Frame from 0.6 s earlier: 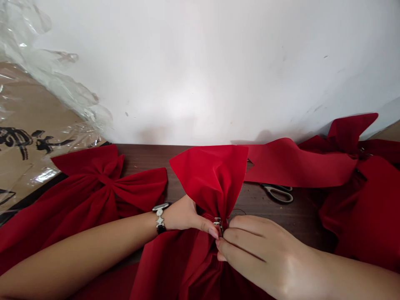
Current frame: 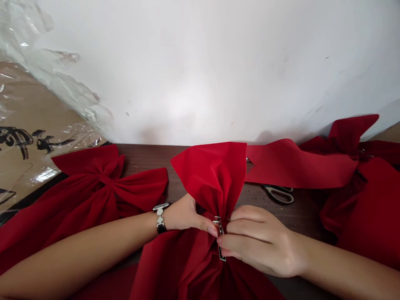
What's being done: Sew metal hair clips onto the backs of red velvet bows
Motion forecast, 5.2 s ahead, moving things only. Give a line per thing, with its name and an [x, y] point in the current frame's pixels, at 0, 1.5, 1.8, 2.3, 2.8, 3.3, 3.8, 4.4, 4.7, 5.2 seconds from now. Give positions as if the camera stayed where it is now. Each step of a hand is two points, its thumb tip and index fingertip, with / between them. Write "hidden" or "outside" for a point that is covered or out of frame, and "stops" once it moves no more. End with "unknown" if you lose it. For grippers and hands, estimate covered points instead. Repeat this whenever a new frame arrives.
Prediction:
red velvet bow: [213, 212] [217, 215] [216, 212] [218, 213] [221, 211] [221, 211] [222, 213] [221, 213] [220, 215] [221, 220]
metal hair clip: [221, 237] [208, 224] [211, 221] [215, 227] [216, 219] [218, 222] [218, 223] [216, 221] [215, 225] [215, 233]
left hand: [222, 240]/[223, 215] [216, 214]/[224, 205] [217, 208]/[220, 196] [223, 222]/[224, 216] [223, 212]/[225, 198] [225, 216]/[226, 205] [224, 215]/[225, 201] [222, 216]/[227, 203] [221, 223]/[227, 212] [219, 232]/[228, 225]
right hand: [225, 249]/[221, 244] [247, 205]/[239, 206] [235, 193]/[232, 191] [231, 193]/[235, 190] [245, 195]/[250, 202] [235, 197]/[238, 189] [233, 196]/[240, 203] [236, 193]/[247, 202] [246, 203]/[248, 210] [242, 206]/[235, 208]

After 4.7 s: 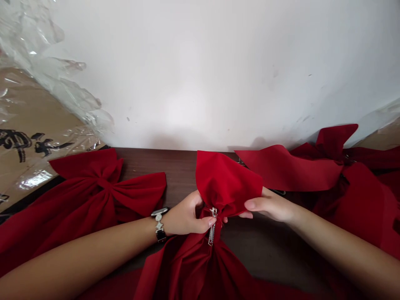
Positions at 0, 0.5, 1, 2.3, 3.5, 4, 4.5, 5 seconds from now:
red velvet bow: [217, 217] [219, 222] [219, 225] [218, 220] [221, 218] [220, 219] [213, 213] [210, 217]
metal hair clip: [212, 227] [213, 234] [214, 239] [215, 227] [216, 227] [215, 228] [217, 216] [222, 223]
left hand: [219, 225]/[224, 214] [217, 233]/[225, 226] [216, 239]/[230, 229] [219, 223]/[225, 202] [220, 223]/[224, 203] [222, 225]/[223, 206] [221, 219]/[218, 199] [221, 225]/[219, 204]
right hand: [242, 204]/[244, 212] [238, 208]/[232, 210] [233, 218]/[226, 209] [235, 227]/[227, 209] [234, 206]/[232, 211] [238, 207]/[236, 210] [235, 200]/[242, 196] [225, 216]/[228, 221]

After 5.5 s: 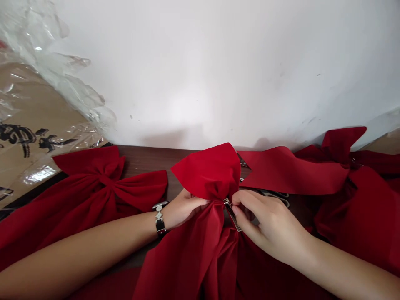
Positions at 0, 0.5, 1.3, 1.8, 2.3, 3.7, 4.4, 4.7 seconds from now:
red velvet bow: [214, 212] [214, 215] [209, 217] [209, 216] [208, 217] [210, 218] [211, 219] [210, 214]
metal hair clip: [232, 215] [229, 213] [224, 220] [226, 219] [225, 222] [227, 222] [228, 219] [230, 218]
left hand: [211, 200]/[211, 196] [215, 202]/[217, 193] [211, 197]/[215, 197] [210, 195]/[215, 193] [212, 198]/[212, 200] [214, 209]/[213, 207] [215, 207]/[215, 210] [212, 196]/[214, 202]
right hand: [238, 206]/[236, 212] [241, 211]/[242, 223] [242, 219]/[236, 231] [242, 219]/[239, 232] [243, 222]/[240, 236] [243, 224]/[243, 237] [242, 218]/[238, 231] [246, 216]/[245, 229]

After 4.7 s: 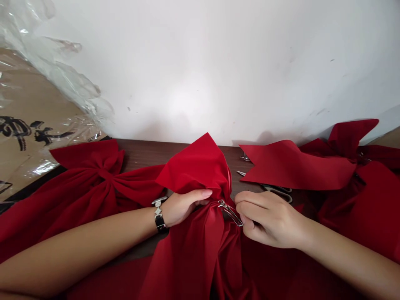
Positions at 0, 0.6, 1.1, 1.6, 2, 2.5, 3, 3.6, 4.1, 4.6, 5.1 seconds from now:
red velvet bow: [210, 209] [208, 207] [210, 211] [209, 211] [209, 212] [209, 212] [211, 213] stops
metal hair clip: [231, 212] [226, 211] [230, 217] [228, 217] [228, 217] [229, 218] [232, 221] [232, 220] [235, 222] [234, 223] [232, 217]
sewing needle: hidden [264, 191] [236, 217] [233, 215] [232, 216] [234, 218] [237, 220] [236, 219] [241, 223] [239, 223] [235, 215]
left hand: [213, 190]/[214, 196] [207, 186]/[215, 197] [211, 194]/[217, 196] [211, 193]/[214, 197] [210, 194]/[217, 197] [211, 194]/[217, 196] [212, 197]/[220, 195] [212, 199]/[221, 201] [212, 204]/[222, 210] [211, 206]/[223, 213] [214, 204]/[220, 205]
right hand: [247, 211]/[247, 224] [268, 201]/[272, 216] [250, 220]/[255, 234] [250, 224]/[255, 238] [248, 224]/[254, 240] [252, 227]/[258, 240] [255, 231]/[262, 241] [254, 230]/[261, 242] [258, 236]/[266, 245] [257, 235]/[264, 246] [251, 217]/[251, 231]

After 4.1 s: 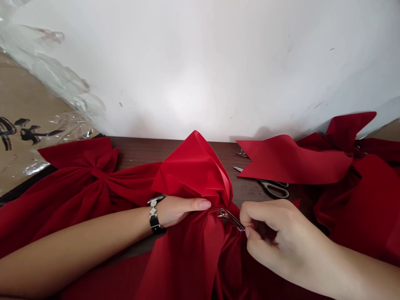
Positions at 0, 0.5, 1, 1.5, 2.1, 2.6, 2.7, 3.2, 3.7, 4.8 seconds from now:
red velvet bow: [208, 213] [208, 214] [207, 213] [206, 214] [208, 215] [209, 217] [209, 217] [210, 216] [209, 213] [213, 205]
metal hair clip: [231, 218] [230, 219] [228, 214] [226, 217] [227, 218] [227, 221] [227, 220] [230, 220] [226, 216] [224, 215]
sewing needle: [236, 219] [234, 219] [230, 212] [228, 212] [230, 216] [230, 218] [230, 217] [230, 215] [229, 212] hidden
left hand: [207, 202]/[219, 206] [206, 204]/[219, 210] [209, 202]/[216, 202] [209, 204]/[210, 211] [211, 206]/[215, 213] [212, 211]/[218, 219] [212, 210]/[219, 219] [212, 208]/[213, 211] [215, 202]/[217, 193] [226, 216]/[231, 194]
right hand: [254, 232]/[261, 241] [253, 232]/[259, 243] [247, 213]/[247, 227] [241, 216]/[243, 231] [246, 218]/[250, 238] [247, 221]/[250, 240] [246, 221]/[250, 240] [246, 217]/[250, 233] [237, 211]/[241, 227] [230, 187]/[239, 184]

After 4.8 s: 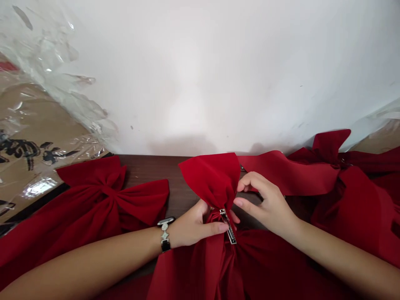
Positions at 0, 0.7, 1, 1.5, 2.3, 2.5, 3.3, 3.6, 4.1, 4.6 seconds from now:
red velvet bow: [218, 217] [219, 225] [220, 220] [224, 217] [225, 238] [224, 238] [224, 236] [223, 238] stops
metal hair clip: [228, 227] [221, 228] [221, 221] [219, 215] [224, 236] [223, 237] [220, 235] [221, 239] [222, 237] [221, 241]
left hand: [230, 227]/[234, 207] [230, 241]/[233, 200] [231, 228]/[233, 205] [229, 220]/[235, 222] [231, 246]/[240, 251] [230, 247]/[241, 252] [226, 242]/[240, 256] [228, 244]/[239, 261] [228, 240]/[239, 254] [228, 240]/[238, 257]
right hand: [232, 199]/[240, 197] [238, 191]/[250, 195] [245, 194]/[258, 203] [253, 192]/[252, 217] [237, 223]/[237, 220] [239, 229]/[233, 221] [242, 226]/[251, 224] [236, 231]/[235, 223] [237, 214]/[247, 224] [235, 229]/[243, 221]

